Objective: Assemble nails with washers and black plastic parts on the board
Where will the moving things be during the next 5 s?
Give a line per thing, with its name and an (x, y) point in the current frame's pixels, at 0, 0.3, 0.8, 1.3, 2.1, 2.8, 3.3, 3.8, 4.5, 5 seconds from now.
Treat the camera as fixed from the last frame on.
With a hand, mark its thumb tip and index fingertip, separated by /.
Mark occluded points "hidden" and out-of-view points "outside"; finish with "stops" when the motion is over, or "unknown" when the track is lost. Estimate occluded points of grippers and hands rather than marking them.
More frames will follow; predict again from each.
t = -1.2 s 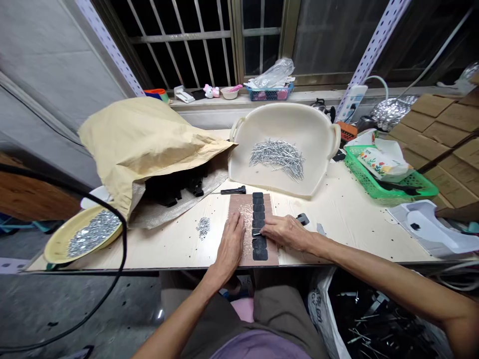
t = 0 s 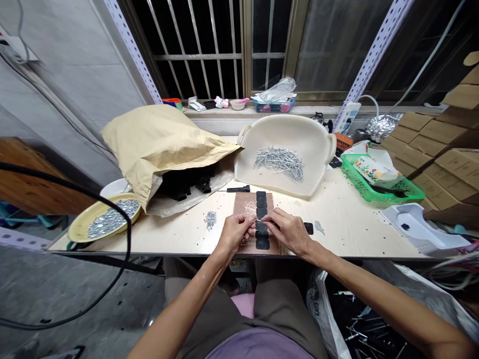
black plastic part with nail: (307, 227) (307, 229) (305, 227) (299, 225) (265, 212) (267, 195) (263, 217) (262, 205) (269, 208) hidden
left hand: (258, 216)/(255, 225) (258, 215)/(255, 224) (259, 214)/(254, 224) (257, 213)/(252, 223) (257, 206)/(256, 216) (247, 211)/(239, 200) (246, 213)/(240, 201) (246, 213)/(241, 202) (245, 215)/(241, 202) (240, 216)/(243, 208)
right hand: (267, 223)/(264, 222) (267, 222)/(264, 221) (266, 221)/(264, 220) (261, 222)/(262, 216) (276, 212)/(272, 212) (275, 200)/(274, 202) (271, 208)/(271, 211) (271, 203)/(270, 205) (280, 206)/(281, 210) (278, 208)/(274, 206)

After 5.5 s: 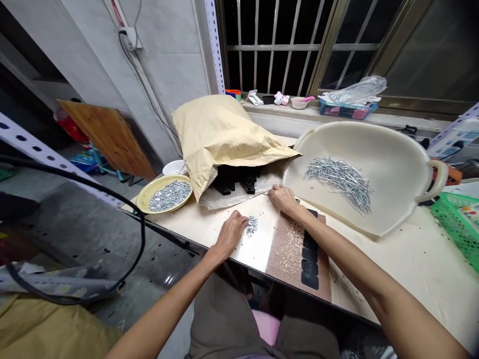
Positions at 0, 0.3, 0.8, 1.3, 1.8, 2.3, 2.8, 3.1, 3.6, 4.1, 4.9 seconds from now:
black plastic part with nail: (295, 200) (302, 191) (278, 225) (277, 232) (321, 263) (330, 268) (339, 269) (340, 270) (342, 270) (348, 271) (353, 268)
left hand: (247, 222)/(251, 223) (244, 225)/(248, 229) (245, 222)/(248, 222) (248, 227)/(247, 230) (271, 227)/(269, 228) (277, 230)/(273, 228) (281, 234)/(278, 234) (284, 235)/(281, 235) (292, 237)/(284, 239) (298, 234)/(291, 235) (301, 234)/(293, 237)
right hand: (270, 195)/(271, 198) (276, 192)/(272, 191) (281, 232)/(275, 225) (284, 241)/(276, 233) (283, 241)/(275, 229) (287, 243)/(282, 236) (292, 244)/(293, 244) (293, 245)/(293, 245) (297, 245)/(294, 244) (303, 242)/(302, 243) (306, 241)/(305, 244)

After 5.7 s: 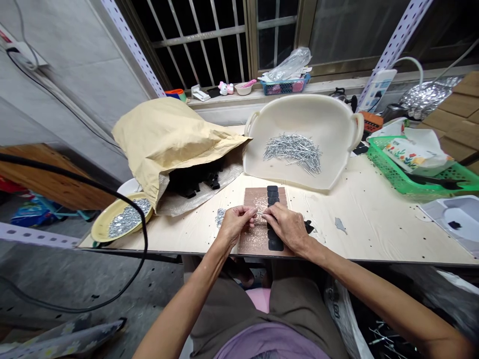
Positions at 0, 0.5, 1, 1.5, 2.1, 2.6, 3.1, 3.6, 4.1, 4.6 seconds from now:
black plastic part with nail: (308, 226) (310, 224) (313, 226) (313, 233) (268, 221) (312, 231) (315, 217) (316, 226) (312, 228) (310, 220)

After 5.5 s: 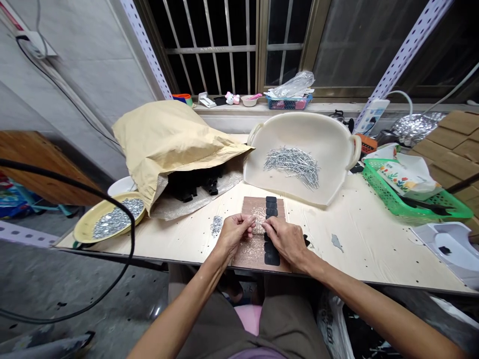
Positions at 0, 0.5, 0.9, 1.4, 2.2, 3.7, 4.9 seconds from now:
black plastic part with nail: (305, 240) (307, 237) (311, 238) (312, 238) (310, 241) (309, 243) (319, 237)
right hand: (266, 225)/(268, 228) (266, 223)/(266, 225) (269, 225)/(270, 225) (268, 223)/(269, 223) (265, 224)/(266, 226) (261, 228)/(264, 225) (276, 223)/(276, 223)

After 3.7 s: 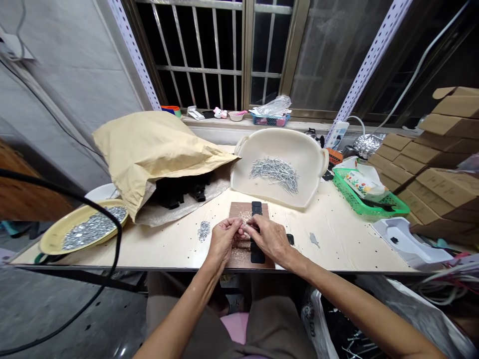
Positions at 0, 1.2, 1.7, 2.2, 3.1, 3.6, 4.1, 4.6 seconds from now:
black plastic part with nail: (289, 238) (297, 232) (299, 213) (295, 214) (294, 203) (293, 217) (292, 210) (291, 215)
left hand: (244, 220)/(242, 222) (240, 219)/(243, 221) (243, 223)/(244, 213) stops
right hand: (247, 228)/(250, 226) (261, 222)/(261, 224) (269, 215)/(271, 218) (268, 220)/(267, 226) (266, 206)/(268, 210) (267, 217)/(268, 224) stops

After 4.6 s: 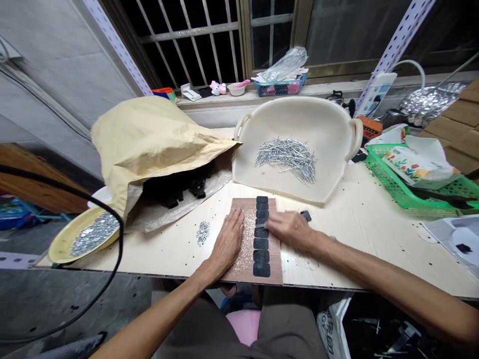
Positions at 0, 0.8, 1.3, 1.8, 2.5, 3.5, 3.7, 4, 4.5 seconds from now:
black plastic part with nail: (305, 215) (325, 224) (319, 224) hidden hidden hidden hidden hidden hidden
bunch of black plastic parts: hidden hidden hidden hidden (196, 189) (198, 210) (193, 198) (179, 191) (181, 192)
black plastic part: hidden hidden hidden hidden hidden (189, 186) (189, 186) (207, 187) (203, 180)
left hand: (243, 227)/(245, 212) (244, 227)/(247, 212) (241, 225)/(245, 212) (210, 214)/(210, 199) (162, 225)/(167, 213) (196, 214)/(202, 199) (196, 208)/(202, 201) (190, 194)/(193, 191) (190, 190)/(196, 188)
right hand: (271, 221)/(273, 226) (281, 222)/(284, 224) (325, 229)/(323, 235) (287, 246)/(285, 240) (205, 191)/(197, 185) (199, 200)/(203, 195) (199, 184)/(206, 189) (216, 194)/(217, 189) (209, 184)/(213, 186)

